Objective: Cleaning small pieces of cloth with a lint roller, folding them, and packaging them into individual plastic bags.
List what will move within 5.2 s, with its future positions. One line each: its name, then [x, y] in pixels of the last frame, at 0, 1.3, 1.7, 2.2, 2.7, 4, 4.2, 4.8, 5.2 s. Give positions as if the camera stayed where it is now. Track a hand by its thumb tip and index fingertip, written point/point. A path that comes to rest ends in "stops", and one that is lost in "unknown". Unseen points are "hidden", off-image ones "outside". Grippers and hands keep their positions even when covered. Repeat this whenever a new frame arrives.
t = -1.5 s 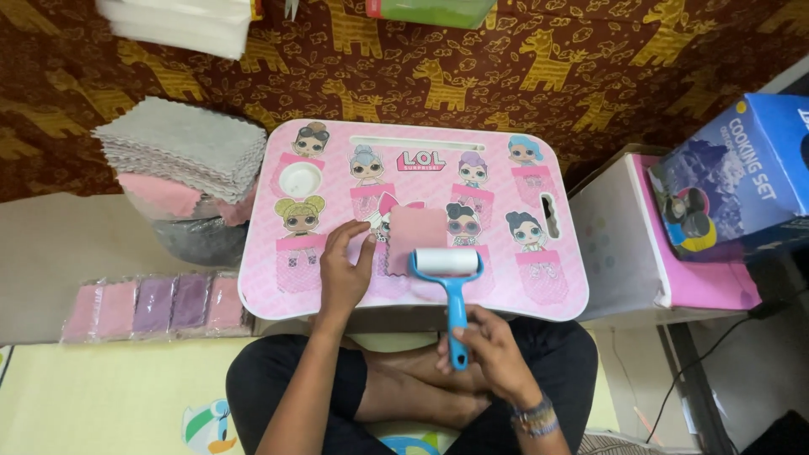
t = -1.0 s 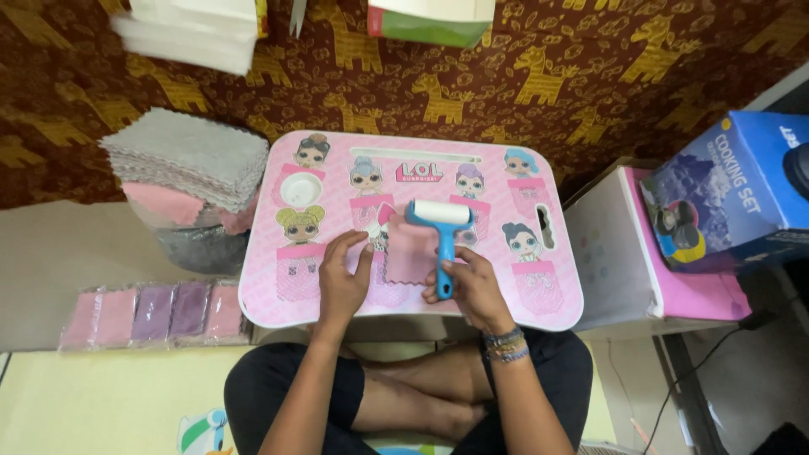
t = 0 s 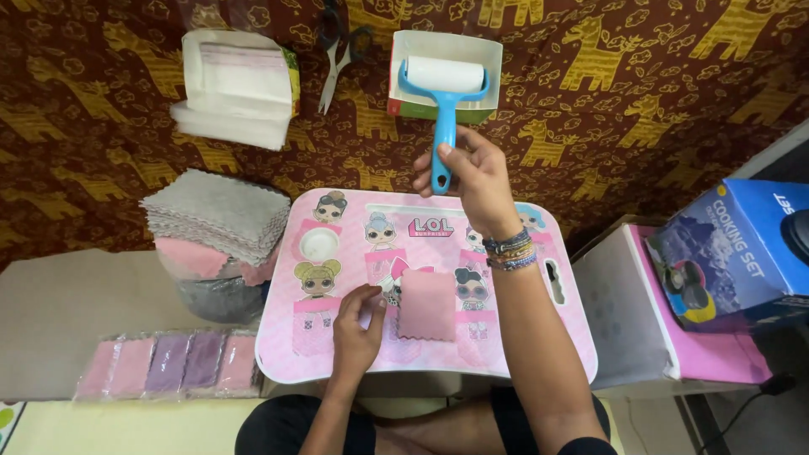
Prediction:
blue lint roller: [445, 105] [445, 120] [445, 120] [445, 120] [445, 120] [445, 120] [446, 114] [468, 272] [448, 322]
small pink cloth: [427, 306] [432, 338] [434, 322] [432, 320] [429, 322] [434, 302] stops
left hand: [381, 303]/[380, 289] [429, 397]/[424, 325] [421, 339]/[405, 338] [416, 329]/[402, 337] [414, 328]/[399, 339] [434, 351]/[424, 318] [434, 350]/[420, 321] [430, 351]/[419, 321] [417, 337]/[409, 324]
right hand: [439, 146]/[435, 140] [451, 366]/[446, 354] [448, 334]/[459, 307] [453, 322]/[461, 306] [452, 322]/[461, 309] [480, 157]/[438, 174] [450, 129]/[428, 129] [469, 318]/[454, 291] [447, 359]/[437, 339]

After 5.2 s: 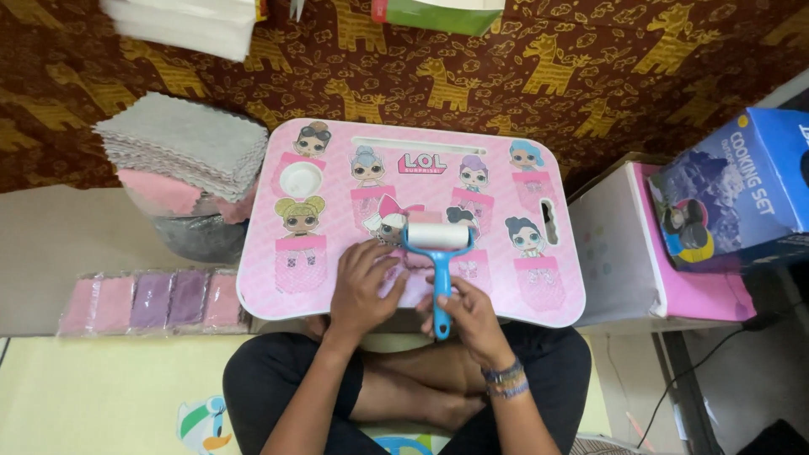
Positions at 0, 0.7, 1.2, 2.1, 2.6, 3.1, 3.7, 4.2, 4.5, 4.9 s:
blue lint roller: [440, 260] [442, 255] [436, 233] [541, 208] outside [445, 18] stops
small pink cloth: [423, 240] [423, 240] [423, 240] [423, 240] [423, 240] [423, 240] [423, 240] [432, 248] [444, 242] [446, 243]
left hand: [407, 275]/[400, 261] [401, 265]/[393, 256] [400, 264]/[391, 255] [393, 263]/[388, 253] [393, 263]/[388, 256] [392, 263]/[389, 256] [389, 261]/[388, 252] [196, 83]/[199, 55] [175, 32]/outside [183, 19]/[183, 19]
right hand: [438, 295]/[428, 277] [446, 286]/[433, 275] [434, 261]/[424, 251] [547, 228]/[524, 238] [472, 63]/[458, 34] [452, 35]/[423, 36] [444, 179]/[436, 164] [409, 279]/[419, 261] [457, 265]/[442, 255] [457, 263]/[449, 252]

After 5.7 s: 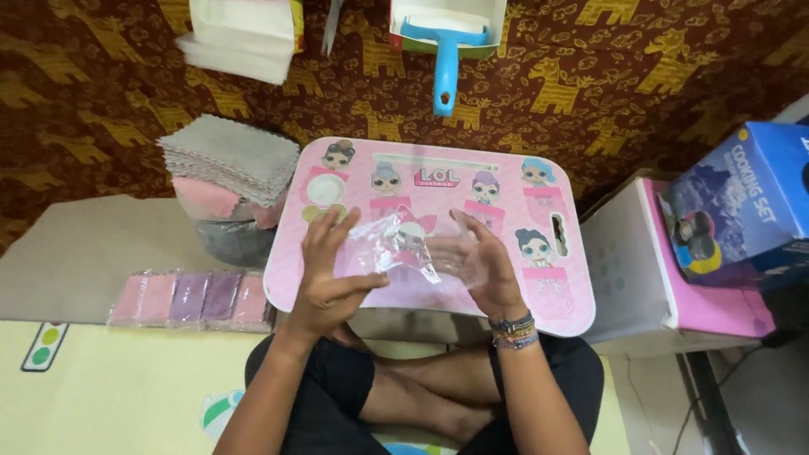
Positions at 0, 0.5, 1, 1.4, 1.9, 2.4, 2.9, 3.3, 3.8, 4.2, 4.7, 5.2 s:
small pink cloth: [453, 253] [453, 253] [453, 253] [453, 253] [453, 253] [453, 253] [453, 253] [434, 311] [507, 232] [486, 233] [476, 241] [478, 241]
clear plastic bag: [398, 250] [422, 261] [426, 267] [423, 266] [429, 260] [419, 250] [416, 241] [407, 237] [429, 255] [426, 260] [427, 262] [427, 268]
left hand: [387, 277]/[389, 281] [410, 291]/[383, 239] [410, 264]/[408, 254] [406, 257]/[410, 257] [398, 255]/[394, 244] [369, 235]/[367, 218] [392, 257]/[385, 232] [383, 244]/[380, 226] [411, 258]/[411, 235] [410, 258]/[411, 236] [409, 255]/[410, 233] [411, 256]/[426, 240]
right hand: [486, 242]/[454, 211] [448, 266]/[465, 231] [442, 267]/[457, 231] [447, 256]/[460, 229] [499, 236]/[486, 231] [454, 253]/[479, 209] [447, 257]/[449, 231] [441, 320]/[424, 303] [518, 233]/[523, 225] [496, 234]/[501, 225] [482, 241]/[496, 218] [481, 238]/[498, 212]

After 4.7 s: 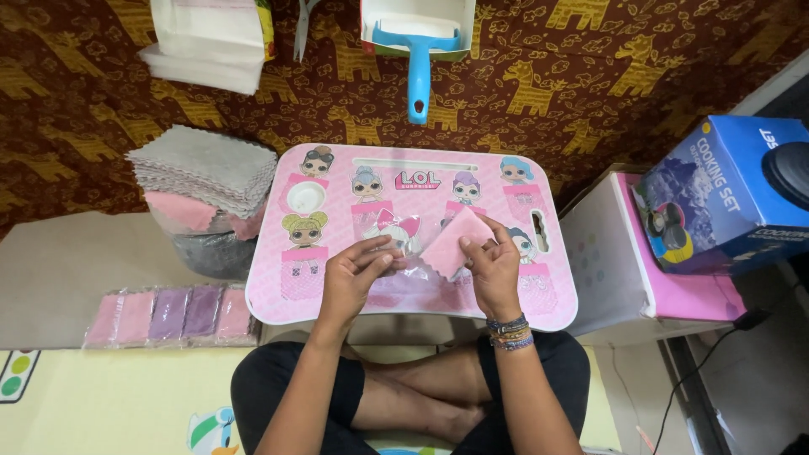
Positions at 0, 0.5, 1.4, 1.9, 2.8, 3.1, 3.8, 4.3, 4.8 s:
small pink cloth: [456, 243] [458, 243] [453, 266] [445, 263] [433, 267] [429, 268] [421, 260] [411, 263] [405, 263]
left hand: [391, 259]/[391, 236] [392, 260]/[407, 243] [389, 257]/[409, 237] [379, 264]/[410, 240] [382, 267]/[407, 247] [392, 260]/[417, 245] [396, 257]/[409, 238] [407, 259]/[419, 248] [408, 257]/[420, 249]
right hand: [463, 241]/[476, 217] [462, 239]/[477, 211] [456, 247]/[458, 229] [452, 250]/[458, 214] [445, 243]/[445, 233] [442, 256]/[445, 240] [441, 259]/[444, 256] [432, 263]/[434, 255] [434, 262]/[432, 248]

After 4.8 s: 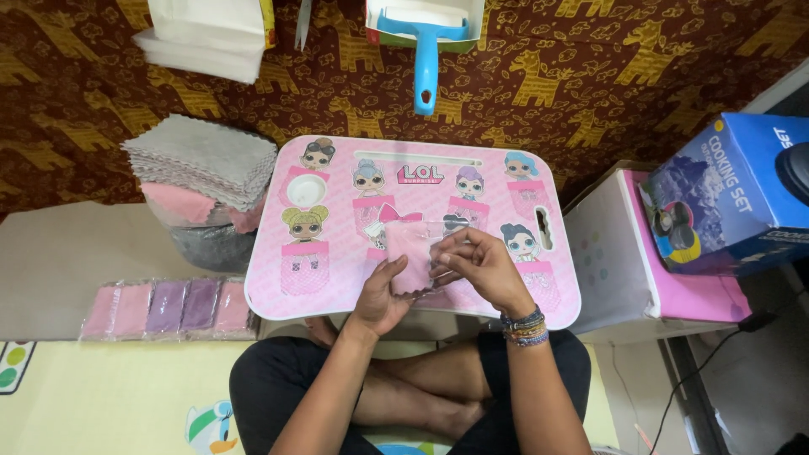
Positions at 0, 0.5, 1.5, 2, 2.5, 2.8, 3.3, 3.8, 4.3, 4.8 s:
small pink cloth: [410, 259] [413, 261] [409, 248] [419, 260] [424, 258] [425, 261] [426, 264] stops
clear plastic bag: [417, 258] [420, 259] [421, 249] [421, 249] [425, 244] [426, 246] [428, 249] [433, 255] [431, 260] [431, 269]
left hand: [411, 253]/[424, 244] [413, 252]/[423, 251] [400, 245]/[405, 243] [404, 241]/[396, 225] [400, 234]/[399, 227] [405, 242]/[401, 230] [404, 245]/[402, 233] [406, 250]/[406, 236] [398, 248]/[401, 239] [398, 247]/[402, 244]
right hand: [439, 259]/[436, 244] [444, 260]/[433, 239] [446, 257]/[456, 234] [450, 247]/[451, 238] [455, 242]/[456, 233] [457, 245]/[457, 235] [463, 248]/[461, 237] [464, 249]/[464, 237] [463, 253]/[463, 240] [476, 254]/[464, 256]

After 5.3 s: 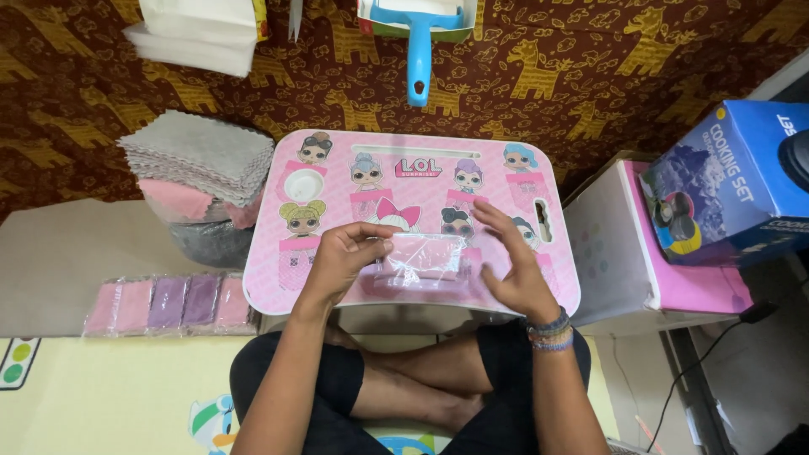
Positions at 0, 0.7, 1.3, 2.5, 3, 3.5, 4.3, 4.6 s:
left hand: [391, 248]/[390, 234] [414, 257]/[417, 235] [419, 248]/[418, 223] [423, 261]/[425, 244] [431, 262]/[430, 247] [432, 260]/[428, 246] [409, 256]/[394, 214] [408, 252]/[398, 215]
right hand: [486, 267]/[472, 211] [455, 263]/[451, 236] [457, 264]/[454, 242] [450, 262]/[449, 244] [443, 265]/[446, 247] [442, 265]/[446, 248] [457, 255]/[458, 230] [463, 246]/[495, 191]

